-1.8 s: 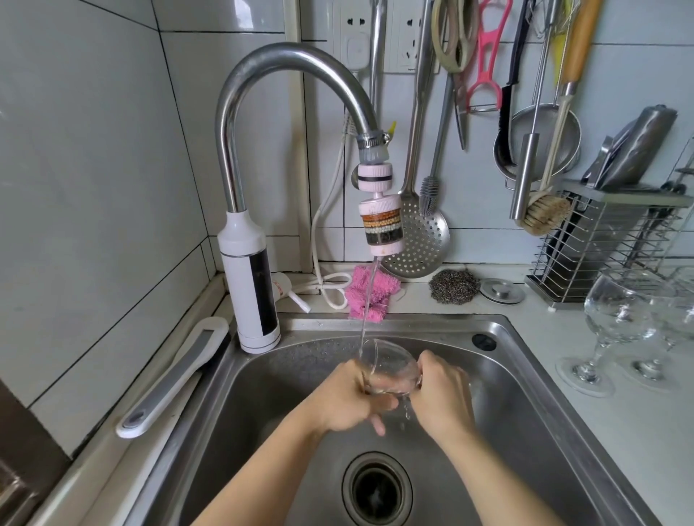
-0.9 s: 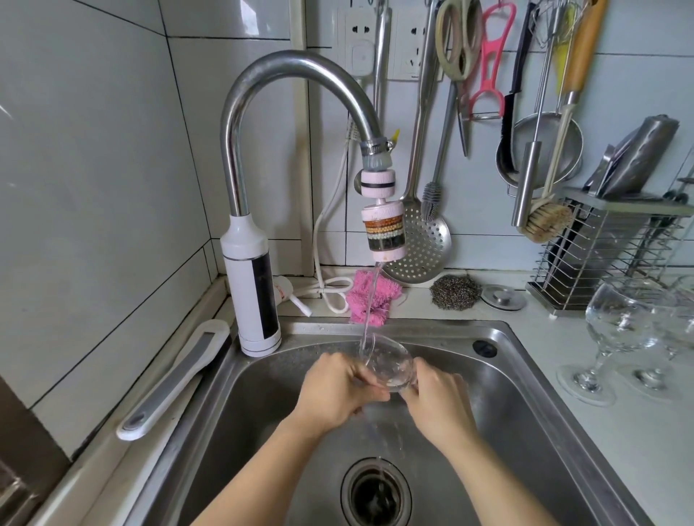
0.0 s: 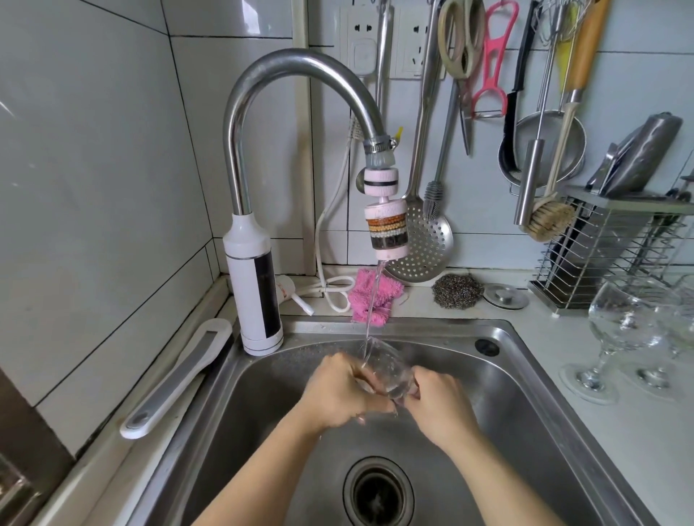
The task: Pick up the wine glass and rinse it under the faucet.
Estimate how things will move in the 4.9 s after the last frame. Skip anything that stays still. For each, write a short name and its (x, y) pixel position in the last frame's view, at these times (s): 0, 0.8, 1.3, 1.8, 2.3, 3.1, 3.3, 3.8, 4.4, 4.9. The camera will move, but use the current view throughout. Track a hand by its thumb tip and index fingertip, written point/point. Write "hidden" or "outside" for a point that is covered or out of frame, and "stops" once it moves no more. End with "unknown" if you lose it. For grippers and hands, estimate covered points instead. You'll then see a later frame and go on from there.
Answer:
left hand: (391, 409)/(391, 401) (398, 409)/(407, 401) (378, 395)/(372, 386) (398, 411)/(405, 401) (393, 393)/(381, 388) (387, 401)/(388, 399) (392, 401)/(397, 394) (384, 398)/(372, 391) (395, 400)/(407, 393) (394, 387)/(390, 403)
right hand: (400, 391)/(409, 391) (412, 386)/(412, 379) (395, 393)/(415, 388) (410, 388)/(409, 382) (391, 391)/(408, 389) (389, 394)/(397, 387) (387, 399)/(404, 394) (390, 399)/(408, 393) (395, 408)/(405, 391) (391, 412)/(399, 393)

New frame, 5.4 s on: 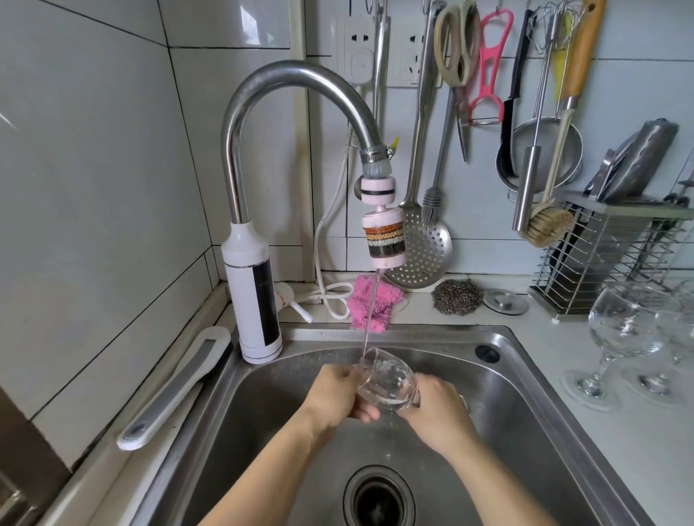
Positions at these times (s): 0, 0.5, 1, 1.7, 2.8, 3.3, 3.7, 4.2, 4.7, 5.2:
left hand: (358, 371)/(377, 388) (360, 382)/(382, 388) (352, 385)/(378, 389) (351, 380)/(373, 377) (368, 371)/(377, 379) (362, 379)/(375, 391) (358, 384)/(376, 392) (355, 387)/(378, 387) (362, 386)/(377, 391) (357, 394)/(380, 387)
right hand: (399, 400)/(402, 392) (405, 395)/(409, 388) (390, 414)/(404, 391) (374, 427)/(390, 387) (372, 422)/(394, 373) (373, 425)/(399, 381) (373, 422)/(393, 381) (373, 428)/(387, 383) (375, 424)/(389, 383) (372, 425)/(383, 377)

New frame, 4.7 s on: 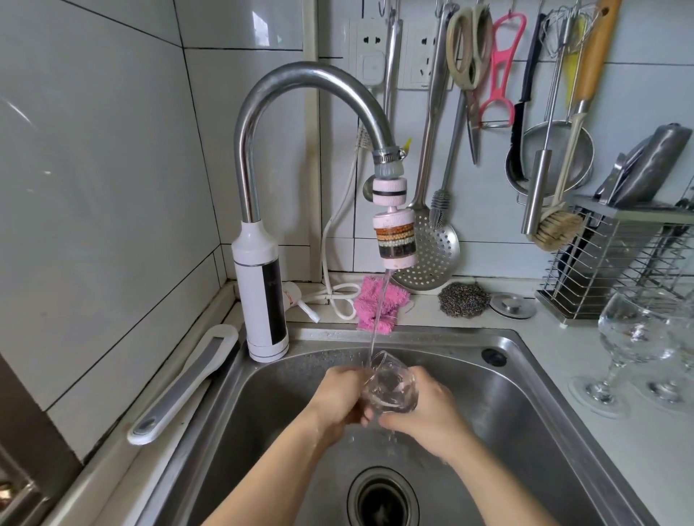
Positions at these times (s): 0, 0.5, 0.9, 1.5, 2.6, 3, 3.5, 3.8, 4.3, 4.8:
clear wine glass: (394, 387) (393, 392) (394, 393) (384, 392) (373, 365) (375, 363) (373, 377) (377, 366) (379, 378) (375, 381)
left hand: (368, 387)/(383, 392) (363, 395)/(386, 389) (371, 380)/(386, 380) (402, 358)/(380, 360) (406, 362)/(360, 327) (405, 359)/(365, 318) (350, 329)/(359, 341) (406, 362)/(368, 327) (378, 334)/(369, 323) (365, 328)/(368, 338)
right hand: (380, 425)/(395, 385) (378, 426)/(389, 378) (373, 435)/(401, 386) (371, 430)/(371, 399) (380, 398)/(357, 419) (383, 383)/(359, 410) (383, 394)/(369, 419) (383, 390)/(369, 411) (377, 423)/(376, 418) (381, 418)/(370, 417)

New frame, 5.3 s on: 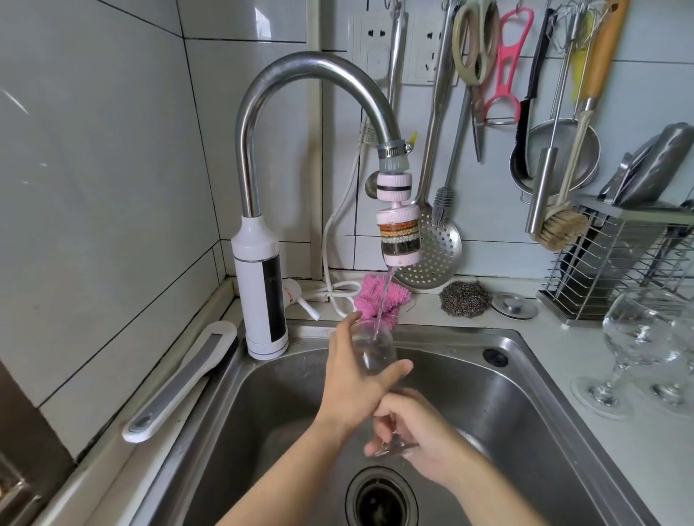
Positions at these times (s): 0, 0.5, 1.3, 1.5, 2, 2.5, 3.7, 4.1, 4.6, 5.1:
clear wine glass: (377, 364) (382, 374) (373, 384) (377, 363) (379, 378) (373, 378) (376, 362) stops
left hand: (409, 368)/(369, 319) (385, 333)/(370, 329) (353, 326)/(363, 344) (401, 356)/(372, 339) (376, 332)/(358, 345) (349, 327)/(363, 334) (409, 357)/(377, 331) (411, 365)/(374, 321) (409, 371)/(371, 321) (406, 366)/(369, 348)
right hand: (375, 419)/(369, 418) (379, 418)/(370, 422) (361, 433)/(363, 436) (363, 427)/(362, 433) (369, 416)/(364, 424) (376, 420)/(368, 419) (367, 429)/(381, 425) (372, 434)/(379, 424) (374, 421)/(372, 420) (382, 413)/(380, 416)

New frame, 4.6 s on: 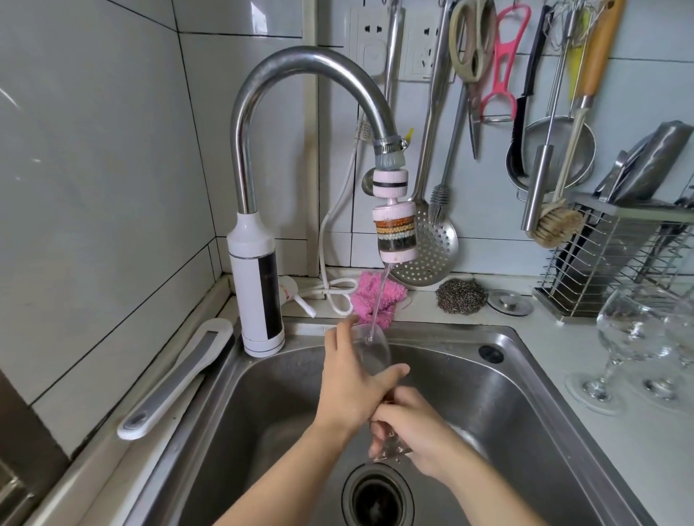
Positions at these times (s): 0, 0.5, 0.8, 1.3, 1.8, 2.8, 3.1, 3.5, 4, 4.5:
clear wine glass: (375, 363) (375, 360) (371, 379) (397, 371) (416, 352) (374, 394) (378, 402) (381, 387) (376, 399) (380, 399)
left hand: (406, 367)/(367, 318) (403, 363)/(366, 345) (378, 331)/(375, 337) (415, 398)/(407, 346) (417, 369)/(391, 367) (363, 337)/(374, 357) (376, 349)/(391, 366) (380, 348)/(393, 364) (369, 347)/(379, 357) (400, 348)/(385, 345)
right hand: (371, 418)/(369, 417) (378, 409)/(376, 413) (359, 408)/(366, 418) (427, 344)/(406, 371) (449, 341)/(428, 358) (354, 430)/(356, 404) (355, 449)/(354, 409) (356, 418)/(365, 377) (353, 444)/(362, 386) (362, 440)/(369, 399)

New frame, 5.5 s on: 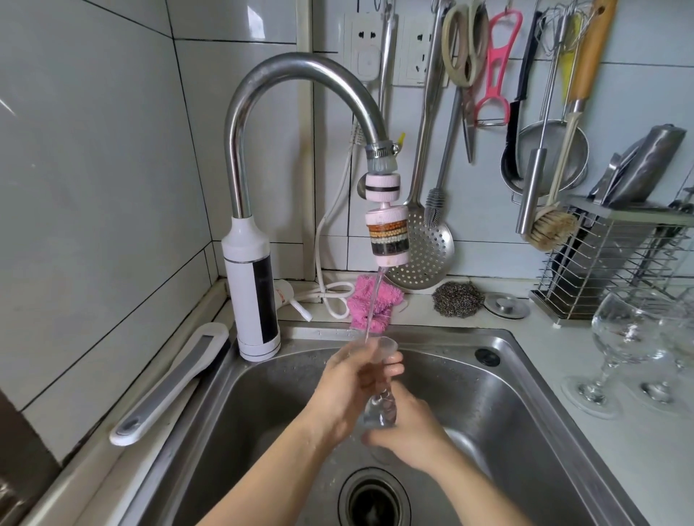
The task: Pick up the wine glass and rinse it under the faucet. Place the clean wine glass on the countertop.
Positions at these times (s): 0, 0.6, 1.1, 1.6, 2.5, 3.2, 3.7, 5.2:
clear wine glass: (380, 402) (380, 403) (374, 407) (379, 403) (379, 405) (393, 416) (511, 378) outside
left hand: (378, 346)/(390, 350) (383, 357)/(382, 349) (363, 352)/(362, 351) (357, 347)/(365, 346) (284, 313)/(310, 304) (383, 380)/(373, 351) (416, 368)/(432, 348) outside
right hand: (362, 440)/(371, 402) (365, 446)/(371, 406) (366, 450)/(370, 409) (368, 444)/(372, 406) (363, 450)/(376, 416) (378, 461)/(393, 425) (502, 393)/(543, 348) outside

